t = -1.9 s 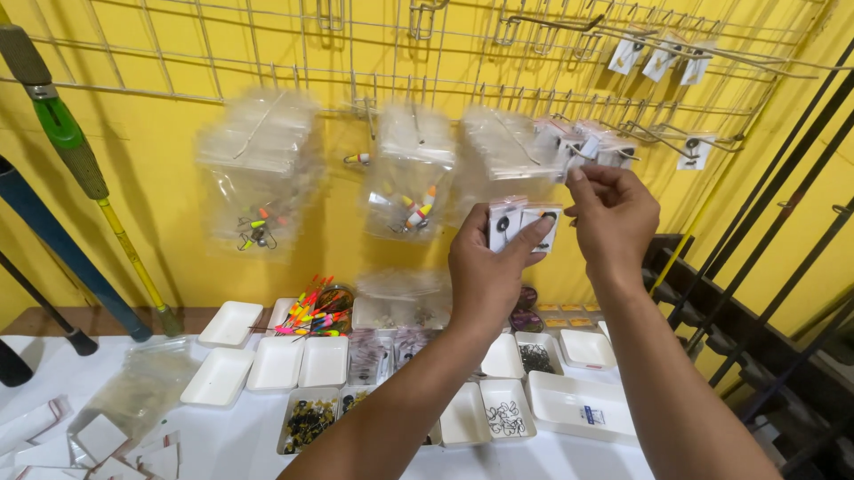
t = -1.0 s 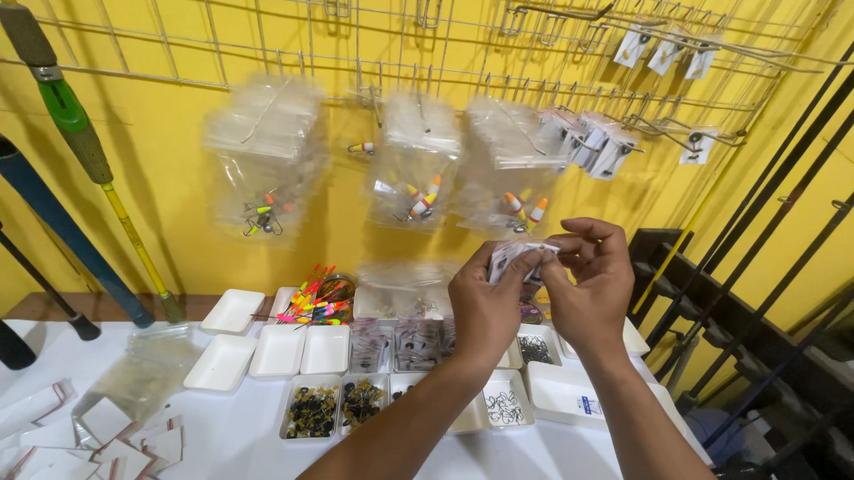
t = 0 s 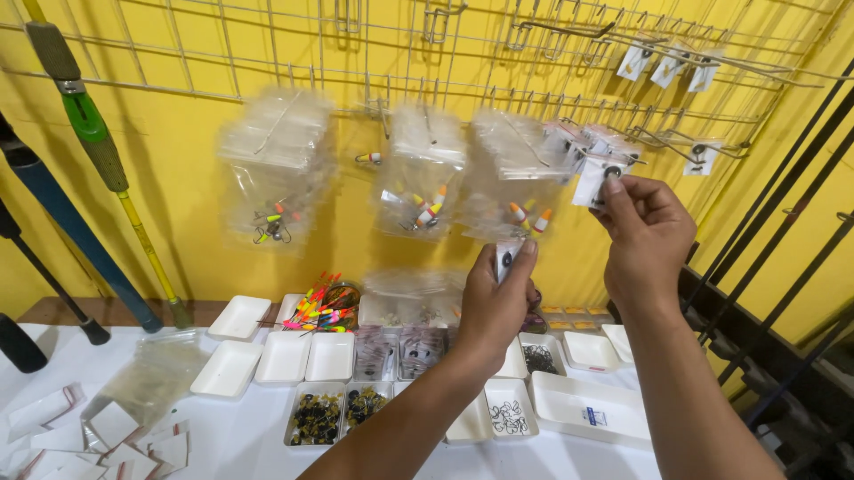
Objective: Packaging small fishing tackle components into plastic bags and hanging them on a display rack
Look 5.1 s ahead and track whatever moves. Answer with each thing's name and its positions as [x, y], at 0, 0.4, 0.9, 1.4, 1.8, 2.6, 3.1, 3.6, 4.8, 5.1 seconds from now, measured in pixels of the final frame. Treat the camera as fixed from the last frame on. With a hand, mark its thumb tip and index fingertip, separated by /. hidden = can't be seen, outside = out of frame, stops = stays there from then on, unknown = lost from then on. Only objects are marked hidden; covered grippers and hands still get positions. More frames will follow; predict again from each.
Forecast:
small tackle packet with white card: [598, 184] [587, 177] [578, 164] [578, 164] [578, 164] [578, 164] hidden hidden hidden hidden
small tackle packet with white card: hidden [521, 248] [526, 253] [538, 270] [547, 261] [595, 184] [578, 173] stops
small tackle packet with white card: hidden hidden hidden [514, 270] [514, 262] [510, 259] [514, 252] [535, 258] [540, 257] [574, 226]
small tackle packet with white card: [507, 260] [506, 251] [497, 256] [498, 278] [498, 271] hidden hidden [506, 268] stops
left hand: [530, 242]/[528, 261] [529, 252]/[535, 240] [539, 258]/[513, 243] [548, 281]/[524, 265] [544, 262]/[527, 255] [526, 254]/[525, 256] [511, 258]/[523, 252] [534, 262]/[535, 249] [534, 266]/[531, 259] [519, 256]/[522, 249]
right hand: [614, 181]/[616, 181] [603, 172]/[606, 175] [599, 187]/[607, 191] [547, 268]/[546, 256] [557, 266]/[557, 262] [609, 172]/[608, 179] [592, 166]/[593, 170] [576, 227]/[578, 219] [559, 257]/[556, 252] [596, 220]/[591, 216]

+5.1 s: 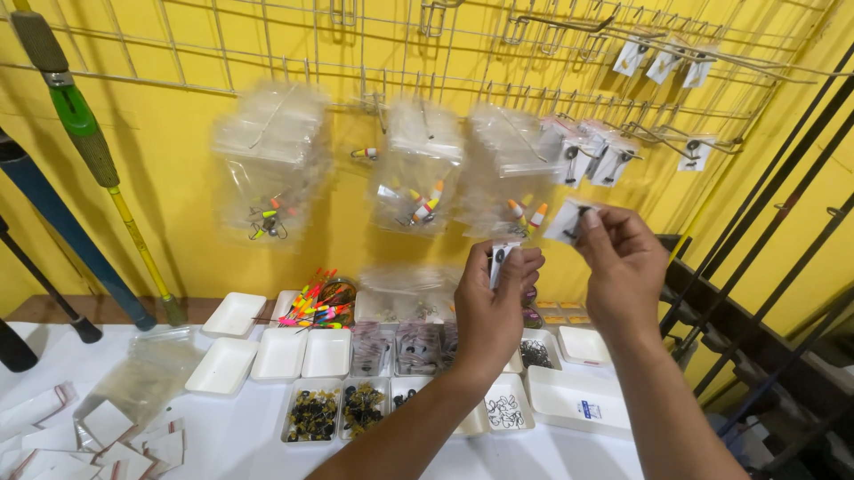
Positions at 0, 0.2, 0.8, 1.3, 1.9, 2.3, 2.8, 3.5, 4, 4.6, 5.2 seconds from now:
small tackle packet with white card: [571, 221] [597, 191] [585, 176] [579, 165] [579, 165] [579, 165] hidden hidden hidden hidden hidden
small tackle packet with white card: [502, 260] [502, 257] [512, 252] [512, 260] [566, 239] [594, 183] [575, 174] [580, 170] hidden hidden hidden
left hand: [516, 251]/[519, 244] [511, 251]/[516, 239] [517, 245]/[519, 237] [506, 260]/[513, 249] [521, 258]/[517, 242] [511, 252]/[503, 239] [495, 250]/[493, 247] [442, 292]/[439, 286] [384, 345]/[383, 344] [406, 385]/[402, 357] [411, 392]/[410, 359]
right hand: [593, 215]/[588, 211] [619, 179]/[615, 178] [605, 161]/[600, 162] [564, 237]/[564, 226] [580, 231]/[566, 234] [607, 172]/[600, 180] [590, 166]/[587, 177] [507, 283]/[514, 282] [454, 349]/[454, 341] [448, 366]/[444, 351] [428, 352]/[420, 350]

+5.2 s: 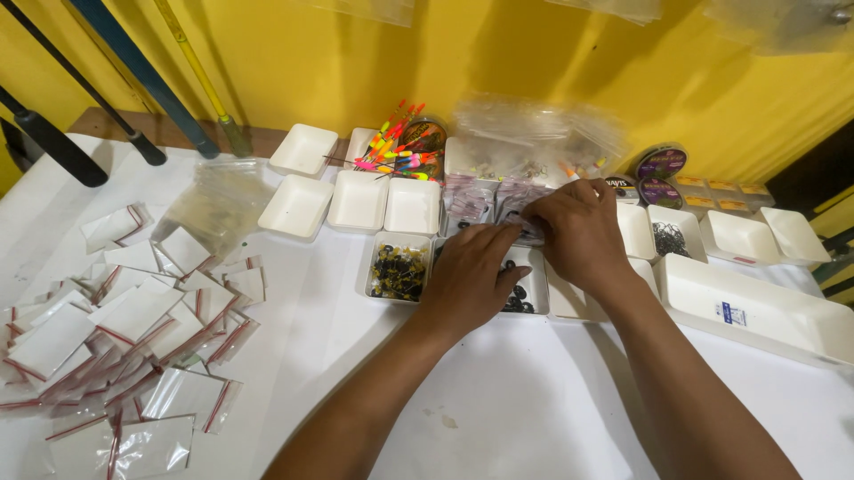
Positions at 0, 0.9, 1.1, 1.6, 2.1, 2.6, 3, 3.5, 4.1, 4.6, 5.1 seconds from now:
bunch of small zip bags with white cards: [153, 317] [153, 317] [153, 317] [153, 317] [153, 317] [154, 331] [164, 318] [207, 307] [359, 366] [423, 396] [423, 407]
left hand: [520, 266]/[521, 227] [528, 255]/[526, 241] [541, 262]/[539, 251] [476, 298]/[479, 280] [275, 363]/[230, 283] [225, 365]/[196, 293] [210, 353]/[191, 310] [216, 342]/[226, 290] [388, 401]/[404, 364] [504, 442]/[518, 413] outside/[557, 428]
right hand: [538, 221]/[529, 217] [561, 233]/[551, 221] [553, 259]/[543, 247] [543, 315]/[538, 298] [567, 333]/[555, 314] [500, 357]/[489, 340] [476, 368]/[469, 357] [492, 363]/[481, 353] [512, 359]/[502, 351] [524, 355]/[513, 342] [528, 352]/[511, 341]

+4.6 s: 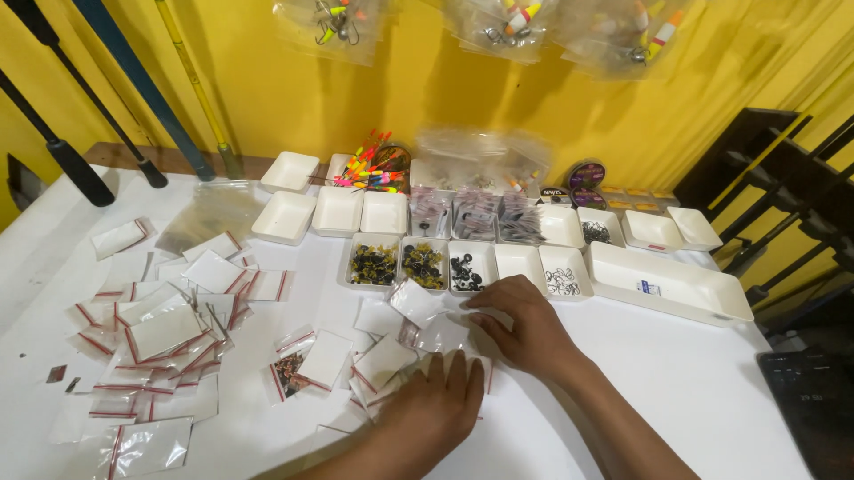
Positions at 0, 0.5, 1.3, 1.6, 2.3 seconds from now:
bunch of small zip bags with white cards: [394, 349] [393, 354] [421, 355] [455, 355] [466, 362]
left hand: [463, 387]/[472, 362] [501, 435]/[501, 367] [444, 429]/[450, 399] [445, 367]/[451, 361] [481, 335]/[480, 293]
right hand: [474, 315]/[465, 306] [478, 313]/[464, 305] [482, 332]/[477, 310] [483, 343]/[482, 316] [490, 327]/[484, 315]

